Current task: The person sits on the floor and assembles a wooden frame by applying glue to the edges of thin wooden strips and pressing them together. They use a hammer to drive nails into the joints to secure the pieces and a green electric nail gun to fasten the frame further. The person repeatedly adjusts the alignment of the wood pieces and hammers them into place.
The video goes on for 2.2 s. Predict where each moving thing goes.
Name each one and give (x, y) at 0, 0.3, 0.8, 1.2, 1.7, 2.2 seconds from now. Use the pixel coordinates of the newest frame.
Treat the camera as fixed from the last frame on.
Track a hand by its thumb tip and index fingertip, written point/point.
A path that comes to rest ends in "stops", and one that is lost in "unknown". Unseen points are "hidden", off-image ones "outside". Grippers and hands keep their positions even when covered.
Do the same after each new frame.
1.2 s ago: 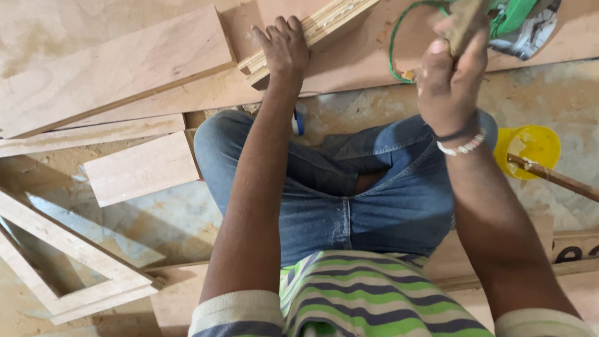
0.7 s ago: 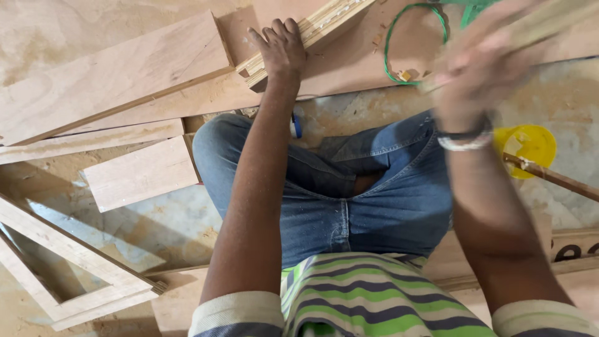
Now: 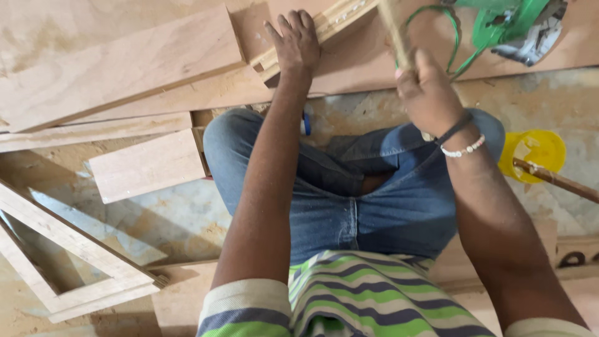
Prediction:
wooden-handled hammer: (395, 33) (366, 44) (364, 42) (358, 43) (408, 76) (389, 65)
layered plywood strip assembly: (324, 28) (320, 25) (310, 30) (310, 24) (323, 14) (313, 15)
left hand: (311, 37)/(296, 8) (322, 58)/(299, 3) (293, 53)/(284, 41) (296, 56)/(283, 37) (302, 59)/(280, 15) (307, 42)/(281, 17)
right hand: (397, 71)/(405, 70) (376, 79)/(387, 73) (373, 72)/(382, 65) (366, 90)/(368, 90) (393, 94)/(395, 93) (373, 97)/(393, 72)

